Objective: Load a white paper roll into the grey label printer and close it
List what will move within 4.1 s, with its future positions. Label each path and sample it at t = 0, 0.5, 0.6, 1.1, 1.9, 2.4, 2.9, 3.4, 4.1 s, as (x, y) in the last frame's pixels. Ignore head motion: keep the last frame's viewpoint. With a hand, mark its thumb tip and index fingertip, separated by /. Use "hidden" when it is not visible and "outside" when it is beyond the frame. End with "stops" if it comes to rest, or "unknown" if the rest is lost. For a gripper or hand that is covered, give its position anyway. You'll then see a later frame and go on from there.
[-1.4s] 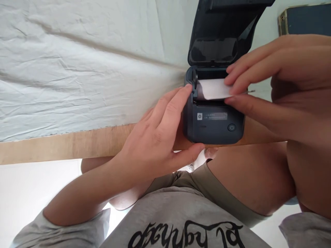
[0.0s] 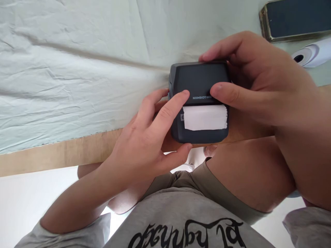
white paper roll with wide black core: (205, 117) (205, 117) (205, 117) (205, 117) (205, 117) (205, 117) (204, 97) (290, 47) (311, 66)
left hand: (182, 145)/(191, 98) (188, 144)/(179, 86) (192, 145)/(181, 88) (201, 152)/(179, 87) (190, 138)/(172, 89) (197, 145)/(175, 93) (192, 138)/(173, 93) (189, 137)/(189, 88) (190, 145)/(195, 104)
right hand: (201, 89)/(195, 64) (205, 92)/(204, 63) (213, 94)/(207, 62) (226, 101)/(214, 56) (218, 79)/(227, 39) (204, 74)/(229, 67) (204, 98)/(202, 84) (256, 50)/(251, 20) (243, 89)/(259, 83)

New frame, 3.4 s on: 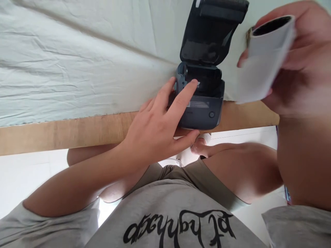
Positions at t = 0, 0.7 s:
white paper roll with wide black core: (266, 56) (276, 74)
left hand: (186, 125)/(190, 82) (187, 132)/(195, 96)
right hand: (245, 56)/(242, 36) (232, 88)/(243, 85)

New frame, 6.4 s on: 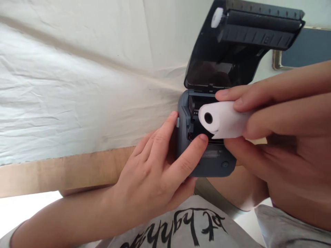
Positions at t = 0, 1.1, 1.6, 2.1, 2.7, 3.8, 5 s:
grey label printer: (208, 131) (208, 128) (210, 131) (210, 131) (214, 133) (214, 136) (211, 130)
white paper roll with narrow core: (223, 120) (212, 134) (213, 152) (216, 156) stops
left hand: (189, 166)/(201, 136) (181, 164)/(203, 158) (178, 163)/(197, 162) (188, 163)/(202, 131) (198, 167)/(212, 126) (206, 167)/(199, 118) (202, 165)/(184, 106)
right hand: (234, 145)/(229, 130) (253, 116)/(269, 64) unknown

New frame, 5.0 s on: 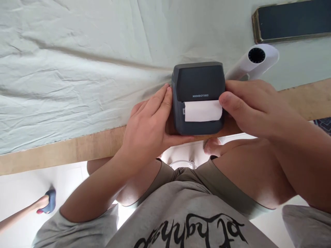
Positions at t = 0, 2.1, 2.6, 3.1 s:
white paper roll with narrow core: (203, 111) hidden hidden (321, 37)
left hand: (198, 135)/(178, 86) (197, 141)/(175, 87) (196, 141)/(174, 87) (187, 134)/(190, 99)

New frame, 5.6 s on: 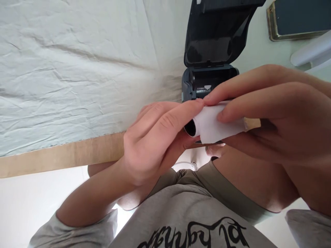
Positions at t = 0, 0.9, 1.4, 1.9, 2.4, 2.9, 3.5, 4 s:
grey label printer: (211, 93) (212, 102) (212, 100) (214, 100) (214, 99) (215, 101) (212, 103) (210, 102)
white paper roll with wide black core: (215, 122) (218, 90) (214, 103) (214, 98) (220, 108) (223, 120) (219, 119) (219, 119)
left hand: (195, 122)/(211, 113) (200, 127)/(193, 92) (205, 118)/(185, 86) (207, 139)/(225, 125) (218, 138)/(220, 127) (222, 141)/(219, 132) (213, 141)/(203, 91) (197, 142)/(189, 87)
right hand: (214, 121)/(198, 118) (226, 96)/(222, 98) (228, 120)/(223, 119) (228, 116)/(222, 118) unknown

